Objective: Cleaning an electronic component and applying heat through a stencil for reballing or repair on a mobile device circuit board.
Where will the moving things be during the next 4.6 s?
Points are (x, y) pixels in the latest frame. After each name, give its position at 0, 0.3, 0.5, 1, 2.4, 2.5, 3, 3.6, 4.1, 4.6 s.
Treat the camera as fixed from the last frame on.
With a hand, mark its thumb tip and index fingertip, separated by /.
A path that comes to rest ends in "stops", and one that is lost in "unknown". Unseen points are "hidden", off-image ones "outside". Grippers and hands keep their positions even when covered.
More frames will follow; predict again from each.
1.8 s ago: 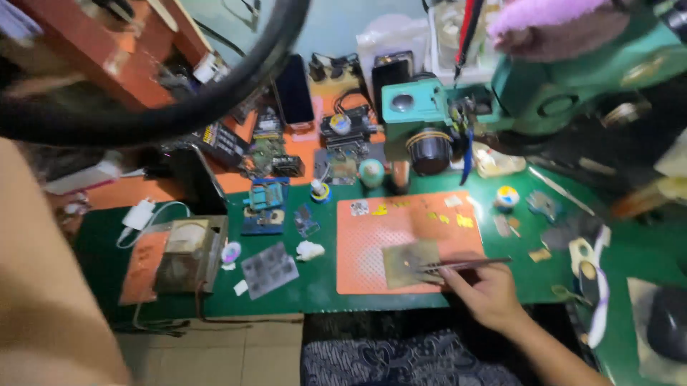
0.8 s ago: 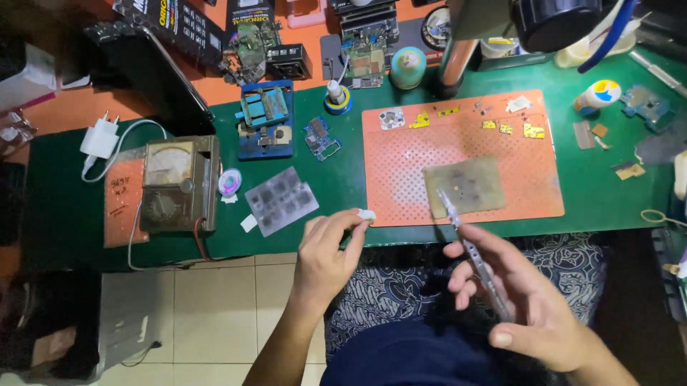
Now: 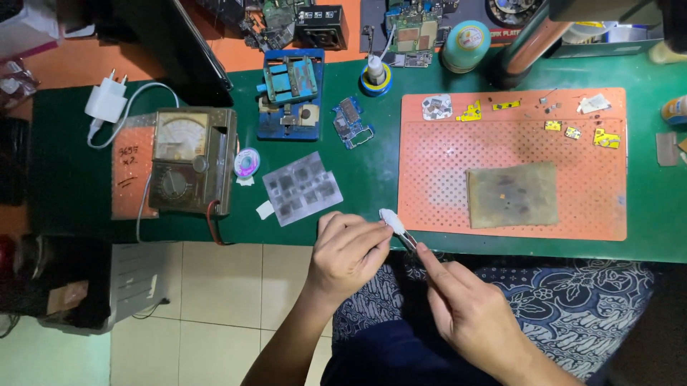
metal tweezers: (416, 248) (458, 269) (432, 256) (453, 266) (467, 283) (472, 284) (635, 287) (655, 297) outside outside
crumpled white tissue: (391, 221) (393, 223) (391, 224) (393, 224) (340, 212) (337, 211) (306, 183) (302, 185) stops
grey metal reballing stencil: (303, 189) (303, 189) (303, 189) (303, 189) (317, 206) (316, 206) (293, 179) (286, 182) stops
left hand: (390, 231)/(390, 230) (388, 234)/(388, 234) (388, 237)/(388, 237) (396, 245)/(390, 238) (334, 232)/(342, 217) (333, 229)/(333, 212) (309, 200)/(310, 192) (347, 185)/(348, 182) (430, 203)/(431, 201) (438, 197)/(435, 199)
right hand: (433, 285)/(422, 247) (455, 290)/(455, 250) (440, 283)/(439, 247) (465, 297)/(457, 251) (487, 318)/(475, 274) (492, 316)/(481, 271) (630, 313)/(655, 271) (668, 307)/(652, 268) outside outside

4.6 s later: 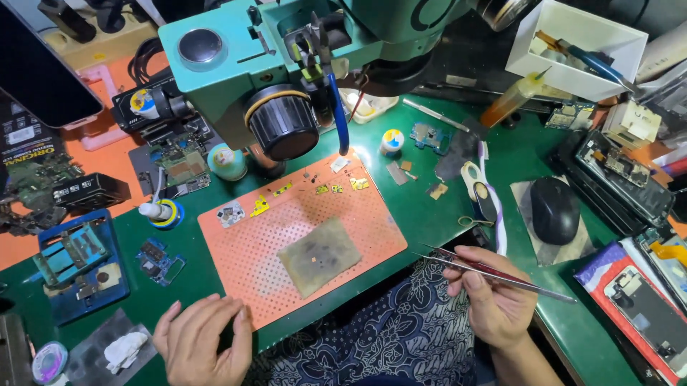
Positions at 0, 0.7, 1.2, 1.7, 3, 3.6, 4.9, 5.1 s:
metal tweezers: (496, 274) (381, 286) (379, 251) (379, 252) (276, 365) (242, 342) stops
purple and white toothbrush: (493, 198) (493, 198) (493, 198) (493, 198) (493, 198) (495, 193) (478, 285) (490, 293)
left hand: (241, 303)/(240, 305) (298, 290)/(292, 272) (288, 289)/(287, 272) (290, 289)/(289, 271) (274, 324)/(267, 322) (262, 318)/(246, 313) (259, 324)/(242, 319) (258, 322)/(243, 318)
right hand: (469, 274)/(462, 250) (362, 291)/(354, 275) (359, 263)/(362, 251) (358, 264)/(361, 252) (480, 223)/(483, 209) (505, 217)/(514, 198) (477, 284)/(457, 275) (497, 300)/(470, 286)

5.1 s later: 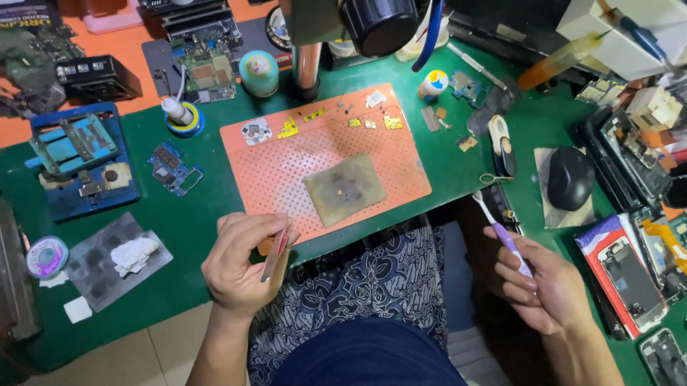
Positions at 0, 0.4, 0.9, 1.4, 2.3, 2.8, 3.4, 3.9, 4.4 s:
metal tweezers: (276, 252) (262, 253) (255, 240) (261, 247) (294, 235) (297, 228) (294, 229) (294, 232) (294, 236)
purple and white toothbrush: (505, 238) (523, 255) (499, 96) (436, 140) (358, 195) (369, 182) (367, 195) (362, 212) (377, 206)
tiny square chip: (339, 192) (339, 192) (339, 192) (339, 192) (332, 192) (330, 189) (328, 186) (325, 184) (323, 181)
left hand: (296, 233)/(282, 227) (297, 229)/(276, 225) (295, 228)/(278, 218) (297, 227)/(282, 224) (318, 216)/(301, 215) (322, 214)/(305, 209) (320, 212)/(302, 209) (321, 211)/(301, 213) (323, 216)/(304, 214)
right hand: (513, 244)/(486, 231) (534, 270)/(502, 255) (508, 119)/(504, 80) (527, 50)/(521, 47) (402, 238)/(384, 208) (403, 232)/(396, 203) (402, 239)/(394, 208) (415, 262)/(385, 225) (410, 249)/(404, 217)

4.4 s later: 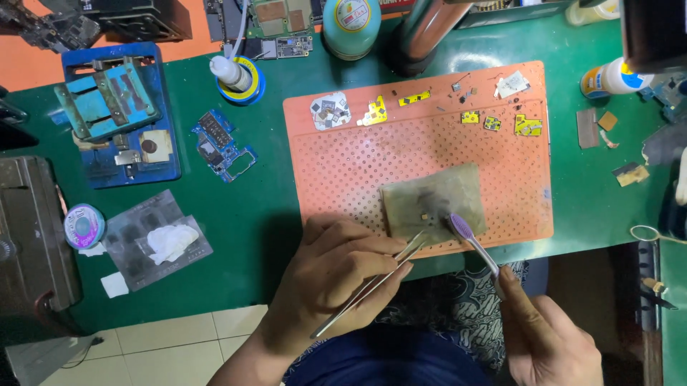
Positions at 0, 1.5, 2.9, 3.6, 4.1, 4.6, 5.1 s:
metal tweezers: (368, 287) (371, 278) (373, 278) (373, 282) (371, 280) (363, 286) (419, 340)
purple and white toothbrush: (484, 255) (462, 257) (489, 257) (489, 257) (460, 255) outside hidden
left hand: (410, 262)/(390, 266) (404, 252)/(386, 262) (411, 254)/(392, 261) (409, 254)/(391, 265) (405, 254)/(388, 261) (402, 266)/(389, 272) (405, 358)/(392, 335)
right hand: (503, 303)/(510, 266) (500, 319)/(486, 272) (499, 304)/(509, 268) (503, 304)/(508, 269) (499, 306)/(484, 266) (681, 312)/outside (599, 234)/(595, 284)

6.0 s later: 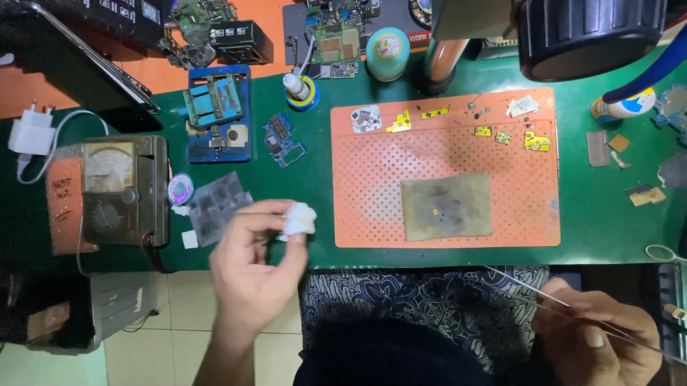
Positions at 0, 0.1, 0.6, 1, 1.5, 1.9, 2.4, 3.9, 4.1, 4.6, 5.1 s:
metal tweezers: (574, 312) (577, 307) (591, 297) (568, 296) (556, 283) (551, 267) (537, 248) (550, 239) (554, 243) (562, 246) (545, 252)
crumpled white tissue: (298, 220) (380, 228) (442, 213) (441, 209) (432, 205) (405, 205) (406, 223) (314, 197) stops
grey metal reballing stencil: (220, 208) (220, 208) (220, 208) (220, 208) (220, 208) (220, 208) (220, 208) (242, 250) stops
left hand: (300, 236)/(285, 225) (371, 243)/(376, 219) (419, 226)/(429, 237) (421, 223)/(442, 211) (431, 219)/(439, 206) (409, 213)/(409, 200) (412, 217)/(426, 205) (265, 293)/(245, 256) (260, 280)/(241, 258) (265, 276)/(243, 271) (272, 278)/(251, 276)
right hand: (593, 335)/(580, 314) (599, 327)/(586, 308) (605, 311)/(590, 292) (546, 297)/(561, 286) (537, 283)/(558, 276) (529, 271)/(550, 265) (516, 248)/(532, 253) (538, 238)/(564, 236) (541, 243)/(566, 239) (538, 250)/(563, 245) (524, 254)/(544, 250)

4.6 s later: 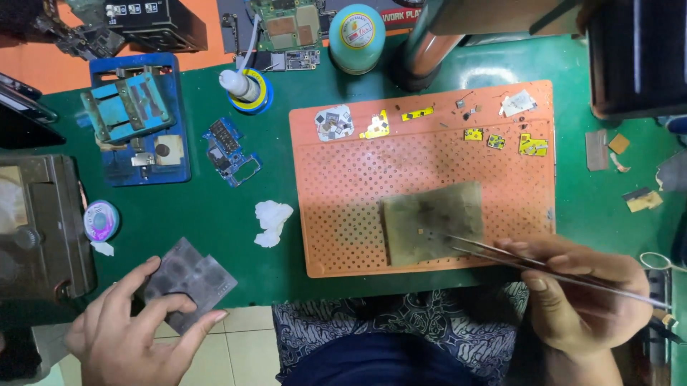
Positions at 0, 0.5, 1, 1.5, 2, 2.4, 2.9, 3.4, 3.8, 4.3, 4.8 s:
metal tweezers: (558, 272) (540, 279) (536, 269) (563, 263) (558, 262) stops
grey metal reballing stencil: (190, 283) (187, 284) (293, 303) (391, 234) stops
left hand: (219, 314)/(189, 313) (227, 318)/(200, 320) (315, 346)/(293, 302) (404, 272)/(396, 248) (401, 267)/(390, 243) (399, 263)/(392, 242) (399, 262)/(388, 248) (400, 263)/(397, 240) (400, 265)/(390, 246) (405, 266)/(397, 247) (403, 266)/(398, 243)
right hand: (532, 277)/(559, 270) (516, 281)/(538, 276) (528, 275)/(552, 268) (547, 268)/(566, 261) (545, 269)/(567, 262) (544, 270)/(565, 261) (541, 268)/(561, 263) (537, 270)/(558, 264) (537, 269)/(560, 266) (543, 269)/(568, 267) (541, 269)/(566, 267)

